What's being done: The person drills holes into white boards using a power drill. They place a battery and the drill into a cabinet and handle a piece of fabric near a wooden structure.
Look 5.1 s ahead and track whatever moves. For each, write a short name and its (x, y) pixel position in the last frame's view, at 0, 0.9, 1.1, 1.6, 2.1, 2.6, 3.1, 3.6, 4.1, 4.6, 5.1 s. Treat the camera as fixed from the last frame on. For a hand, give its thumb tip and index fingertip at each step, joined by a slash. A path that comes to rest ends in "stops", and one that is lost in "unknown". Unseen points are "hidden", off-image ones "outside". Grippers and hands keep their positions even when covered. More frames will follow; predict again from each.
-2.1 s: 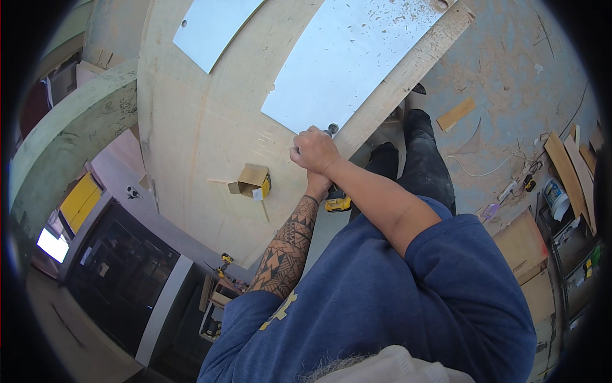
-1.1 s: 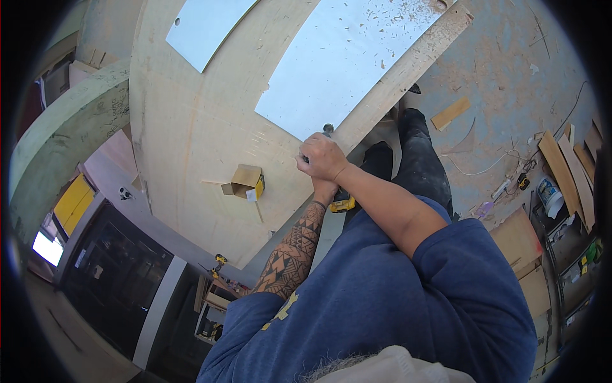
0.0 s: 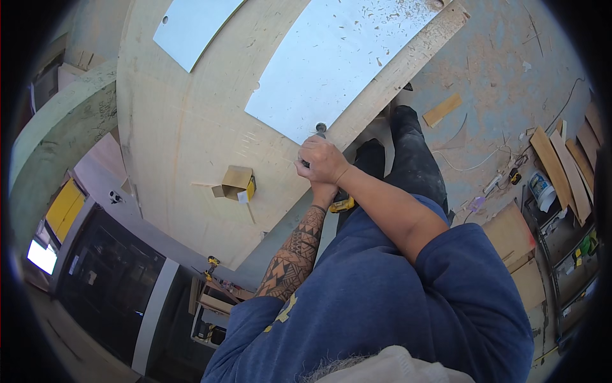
left hand: (340, 163)/(327, 151) (338, 159)/(326, 147) (340, 159)/(328, 148) (342, 159)/(330, 148) (341, 161)/(328, 149) (340, 157)/(328, 147) (337, 149)/(329, 142) (333, 151)/(326, 146) (337, 160)/(324, 149) (341, 167)/(328, 154) (343, 161)/(330, 149)
right hand: (298, 160)/(306, 159) (295, 151)/(303, 151) (297, 153)/(305, 152) (299, 151)/(307, 151) (298, 154)/(306, 153) (298, 149)/(305, 149) (293, 144)/(301, 142) (282, 149)/(294, 146) (288, 153)/(299, 153) (293, 158)/(305, 158) (295, 156)/(307, 156)

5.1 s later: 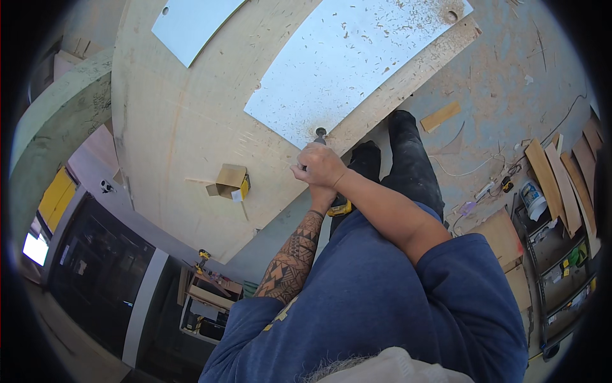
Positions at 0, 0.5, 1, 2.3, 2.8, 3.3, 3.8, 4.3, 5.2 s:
yellow and black cordless drill: (323, 181) (320, 179) (321, 179) (322, 178) (312, 169) (293, 186) (314, 163) (314, 162) (307, 175)
metal Forstner drill bit: (320, 133) (320, 132) (321, 133) (324, 132) (318, 132) (289, 147) (320, 128) (319, 127) (306, 131)
left hand: (340, 168)/(328, 155) (341, 164)/(328, 152) (339, 164)/(330, 154) (337, 163)/(327, 153) (327, 163)/(325, 161) (303, 177)/(301, 175) (327, 154)/(327, 155) (327, 153)/(327, 157) (318, 167)/(316, 164)
right hand: (294, 165)/(306, 165) (293, 156)/(305, 157) (293, 155)/(305, 157) (290, 156)/(302, 157) (336, 103)/(337, 106) (470, 133)/(468, 138) (419, 126)/(419, 131) (427, 130)/(427, 137) (343, 128)/(349, 130)

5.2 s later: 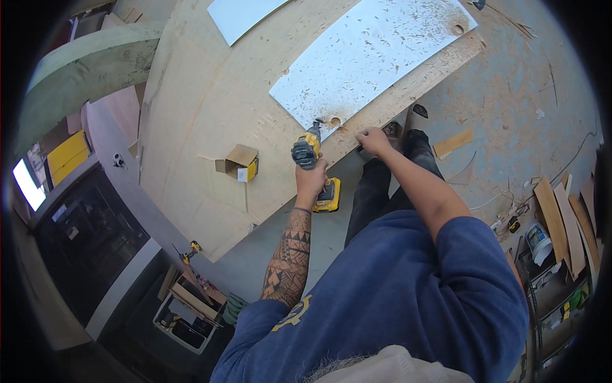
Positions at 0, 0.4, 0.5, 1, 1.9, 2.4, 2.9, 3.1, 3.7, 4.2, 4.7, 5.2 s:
yellow and black cordless drill: (312, 166) (297, 177) (294, 185) (297, 177) (297, 175) (294, 181) (298, 175) stops
metal Forstner drill bit: (318, 123) (304, 151) (298, 159) hidden hidden hidden hidden hidden hidden hidden hidden hidden
left hand: (324, 160)/(322, 157) (304, 173)/(305, 177) (304, 176)/(304, 181) (303, 173)/(304, 177) stops
right hand: (353, 133)/(359, 137) (340, 120)/(345, 128) (338, 124)/(344, 130) (344, 126)/(343, 124) (342, 127)/(345, 131) (321, 161)/(323, 162) (345, 122)/(348, 127) (347, 124)/(350, 127) (346, 124)/(351, 127) (344, 127)/(350, 125) (332, 156)/(324, 139) (335, 156)/(323, 137)

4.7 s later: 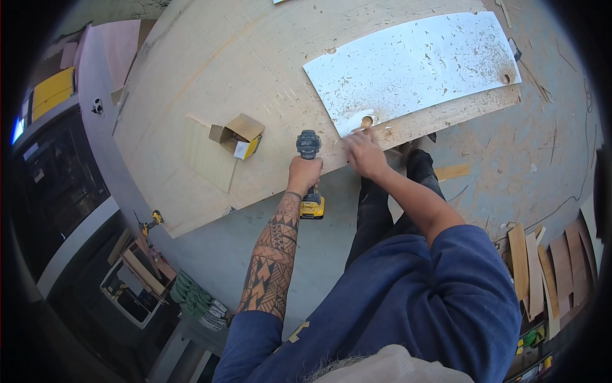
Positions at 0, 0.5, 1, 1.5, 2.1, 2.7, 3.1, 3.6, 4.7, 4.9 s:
yellow and black cordless drill: (309, 164) (308, 163) (307, 154) (412, 190) (489, 298) (510, 316) (536, 317) (532, 323) (527, 339) (526, 334)
metal Forstner drill bit: hidden hidden hidden (436, 154) (531, 278) (538, 303) (551, 310) (541, 321) (530, 340) (528, 335)
left hand: (318, 160)/(319, 167) (316, 159)/(316, 166) (318, 150)/(317, 155) (412, 205)/(414, 185) (511, 295)/(512, 286) (523, 325)/(525, 312) (540, 328)/(537, 324) (532, 332)/(531, 329) (525, 346)/(519, 344) (524, 342)/(521, 339)
right hand: (349, 151)/(345, 131) (352, 152)/(345, 129) (371, 160)/(378, 153) (440, 185)/(406, 183) (496, 307)/(505, 275) (505, 317)/(521, 300) (535, 313)/(537, 300) (537, 320)/(534, 313) (534, 335)/(531, 329) (536, 326)/(526, 327)

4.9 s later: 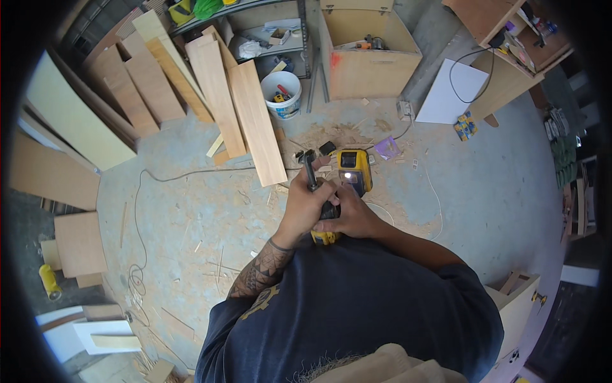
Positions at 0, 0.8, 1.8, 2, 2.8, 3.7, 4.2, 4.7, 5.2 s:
yellow and black cordless drill: (337, 199) (350, 191) (389, 144) (416, 115) (439, 82) outside outside outside outside
metal Forstner drill bit: (308, 165) (303, 162) (372, 108) (400, 87) (443, 59) (328, 21) (305, 50) (297, 72) (290, 45)
left hand: (337, 180)/(331, 158) (335, 177)/(333, 162) (387, 132)/(375, 121) (410, 93)/(404, 92) (441, 60)/(440, 64) (329, 22)/(328, 27) (306, 50)/(311, 56) (299, 71)/(304, 74) (294, 43)/(296, 46)
right hand: (318, 228)/(323, 187) (313, 223)/(337, 194) (365, 155)/(369, 151) (396, 125)/(393, 129) (431, 84)/(427, 92) outside outside outside outside

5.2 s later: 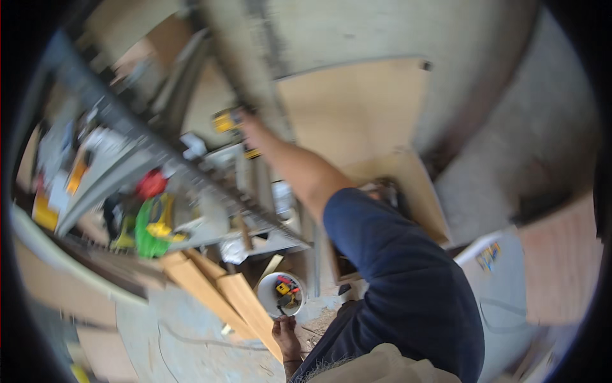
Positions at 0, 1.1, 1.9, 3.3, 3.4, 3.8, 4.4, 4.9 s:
yellow and black cordless drill: (235, 126) (247, 119) (247, 119) (247, 119) (247, 119) (247, 119) (247, 119) hidden
metal Forstner drill bit: (281, 311) (470, 213) (573, 142) (591, 177) (592, 172) hidden (595, 183) (583, 179)
gray fabric drawstring pouch: hidden (558, 215) (534, 197) (552, 231) (553, 229) stops
left hand: (285, 308)/(289, 309) (465, 222)/(467, 219) (571, 145)/(576, 152) (593, 184)/(586, 189) (593, 174)/(587, 183) unknown
right hand: (250, 92)/(244, 101) (547, 178)/(570, 190) (574, 175)/(580, 176) (584, 220)/(583, 220) (583, 219)/(582, 219) (585, 216)/(584, 218) (584, 214)/(585, 206) (580, 210)/(584, 205)

